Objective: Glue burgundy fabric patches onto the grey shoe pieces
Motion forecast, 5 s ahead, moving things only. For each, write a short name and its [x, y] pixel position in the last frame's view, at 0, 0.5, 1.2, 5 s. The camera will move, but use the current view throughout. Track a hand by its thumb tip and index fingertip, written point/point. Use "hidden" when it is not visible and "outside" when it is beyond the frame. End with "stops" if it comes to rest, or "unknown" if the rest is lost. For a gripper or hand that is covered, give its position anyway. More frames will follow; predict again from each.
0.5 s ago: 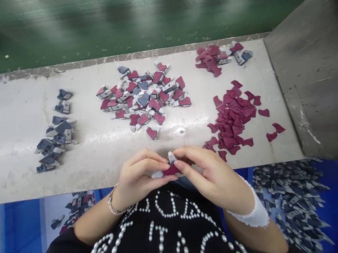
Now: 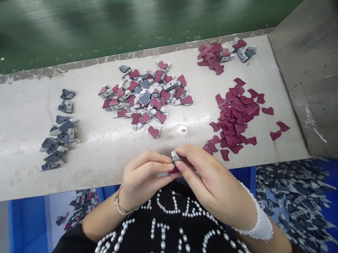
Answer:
grey and blue shoe piece: [66, 107] [66, 107] [66, 107] [139, 135]
left hand: [177, 175]/[171, 170] [177, 182]/[170, 171] [176, 177]/[172, 166] [142, 125]/[145, 120]
right hand: [179, 161]/[174, 167] [182, 169]/[172, 165] [185, 173]/[165, 161] [264, 182]/[213, 137]

